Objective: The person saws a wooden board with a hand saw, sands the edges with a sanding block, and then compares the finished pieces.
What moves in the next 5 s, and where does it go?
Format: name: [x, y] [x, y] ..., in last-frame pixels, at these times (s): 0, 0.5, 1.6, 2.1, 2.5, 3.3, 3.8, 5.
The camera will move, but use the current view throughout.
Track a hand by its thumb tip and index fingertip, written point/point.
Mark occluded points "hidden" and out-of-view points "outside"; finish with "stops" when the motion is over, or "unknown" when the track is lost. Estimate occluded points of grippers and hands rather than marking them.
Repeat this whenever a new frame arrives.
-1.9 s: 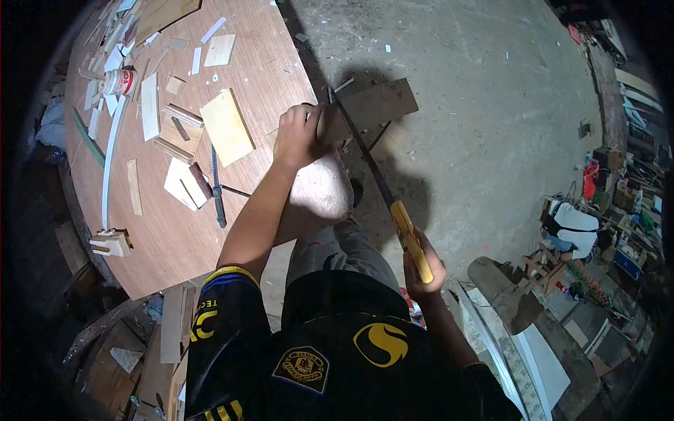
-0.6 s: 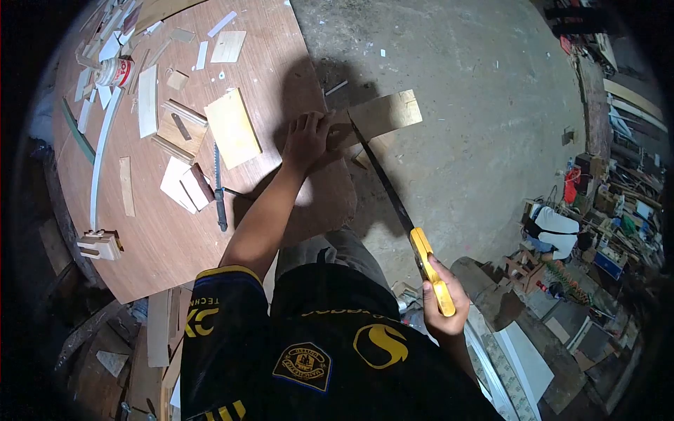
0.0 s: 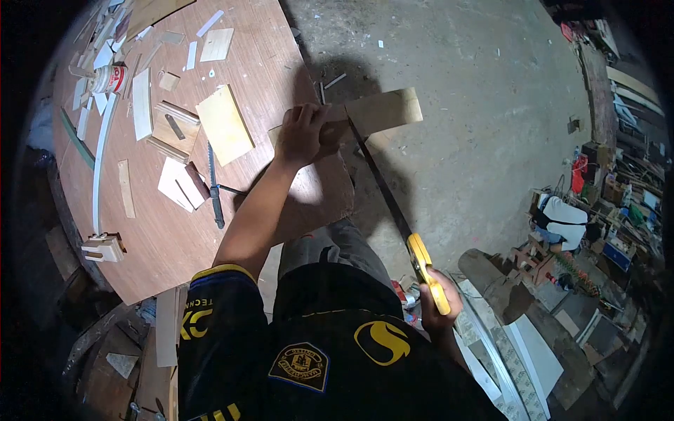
hand saw with yellow handle: [396, 210] [392, 202] [470, 198] [411, 179] [412, 189] [403, 188] [405, 188] [358, 94]
right hand: [421, 288]/[428, 269] [416, 278]/[427, 260] [494, 282]/[498, 257] [444, 253]/[454, 222] [452, 265]/[461, 235] [445, 268]/[457, 236] [447, 268]/[459, 235] [393, 102]/[385, 80]

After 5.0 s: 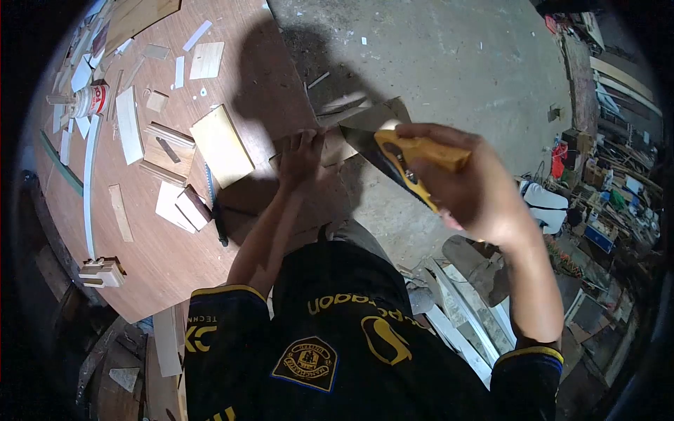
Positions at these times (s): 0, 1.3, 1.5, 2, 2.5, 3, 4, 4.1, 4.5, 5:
hand saw with yellow handle: [379, 153] [385, 149] [382, 132] [386, 152] [387, 165] [367, 137] [357, 127] [361, 127] [349, 119] [341, 124]
long wooden board: [339, 140] [342, 132] [338, 135] [350, 130] [347, 126] [348, 127] [347, 127] [347, 123] [345, 125] [347, 131]
left hand: [340, 163]/[322, 127] [329, 154]/[325, 126] [328, 153]/[326, 126] [327, 152]/[325, 124] [328, 149]/[323, 122] [325, 149]/[321, 126] [323, 149]/[319, 130] [323, 148]/[318, 134] [326, 154]/[320, 140] [326, 156]/[320, 144]
right hand: [412, 166]/[402, 137] [416, 158]/[408, 144] [401, 125]/[391, 130] [420, 184]/[414, 157] [421, 220]/[418, 190] [392, 175]/[386, 145] [386, 145]/[384, 129] [395, 144]/[393, 126] [379, 136]/[378, 119] [356, 153]/[356, 130]

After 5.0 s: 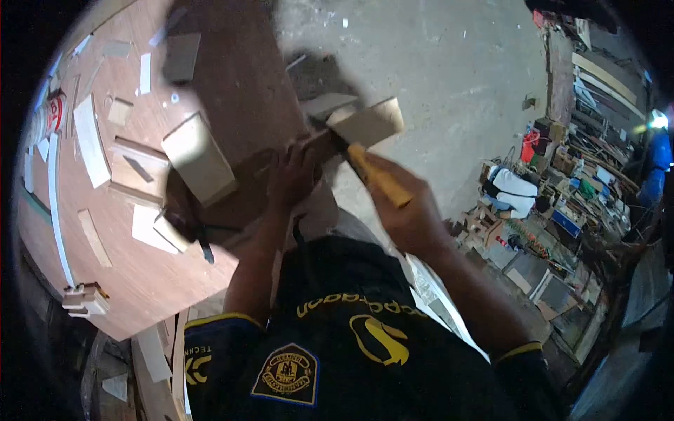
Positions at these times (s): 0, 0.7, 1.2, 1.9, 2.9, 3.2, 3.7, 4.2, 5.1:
hand saw with yellow handle: [350, 154] [355, 156] [348, 138] [350, 144] [373, 175] [375, 177] [376, 180] [375, 181] [362, 174]
long wooden board: [337, 138] [337, 138] [332, 141] [329, 143] [334, 156] [339, 158] [341, 155] [341, 153] [338, 148]
left hand: [314, 164]/[308, 152] [320, 157]/[312, 148] [319, 157]/[312, 149] [320, 157]/[315, 146] [325, 178]/[324, 146] [328, 175]/[329, 147] [327, 175]/[330, 147] [328, 175]/[329, 147] [326, 171]/[322, 140]
right hand: [368, 190]/[366, 161] [379, 175]/[373, 154] [363, 159]/[359, 139] [363, 148]/[358, 134] [374, 196]/[380, 168] [375, 206]/[381, 179] [370, 217]/[386, 190] [369, 222]/[387, 198] [371, 215]/[382, 192]

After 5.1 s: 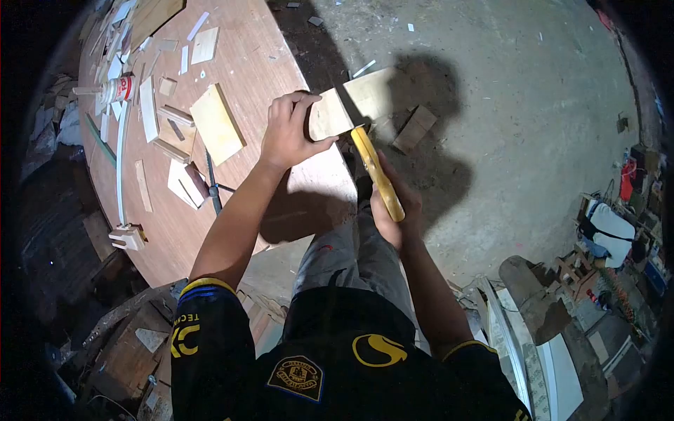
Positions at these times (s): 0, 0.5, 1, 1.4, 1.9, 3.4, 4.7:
right hand: [375, 188]/[383, 151] [373, 196]/[379, 172] [380, 186]/[388, 158] [377, 185]/[388, 156] [375, 188]/[386, 155] [381, 183]/[392, 156] [374, 182]/[382, 154]

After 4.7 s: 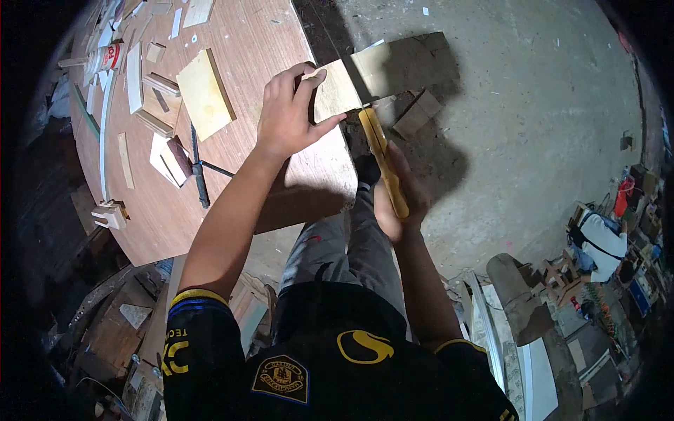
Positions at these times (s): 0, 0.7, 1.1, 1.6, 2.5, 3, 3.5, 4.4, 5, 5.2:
hand saw with yellow handle: [361, 104] [432, 207] [373, 113] [365, 103] [374, 124] [371, 122] [468, 224] [369, 108] stops
right hand: [381, 174]/[395, 142] [432, 316]/[447, 311] [389, 184]/[408, 158] [387, 171]/[398, 146] [394, 203]/[402, 175] [397, 201]/[404, 174] [451, 323]/[467, 317] [389, 178]/[402, 155] [390, 181]/[400, 157] [384, 182]/[403, 154]

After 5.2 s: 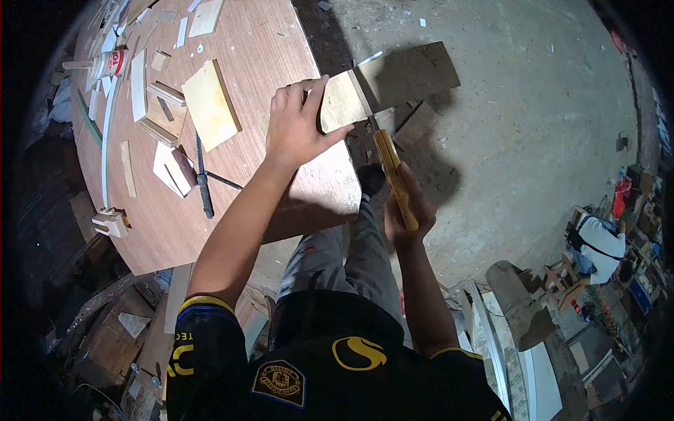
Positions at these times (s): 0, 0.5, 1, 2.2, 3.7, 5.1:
hand saw with yellow handle: [373, 121] [382, 160] [492, 262] [533, 208] [368, 119] [458, 278]
long wooden board: [363, 91] [358, 91] [362, 87] [337, 63] [349, 88] [351, 88]
left hand: [347, 126]/[326, 76] [349, 127]/[326, 77] [343, 124]/[324, 74] [260, 101]/[330, 110] [342, 125]/[315, 77] [339, 121]/[315, 75]
right hand: [388, 192]/[406, 165] [402, 237]/[411, 221] [467, 344]/[485, 339] [514, 311]/[539, 289] [401, 190]/[407, 160] [455, 335]/[462, 324]

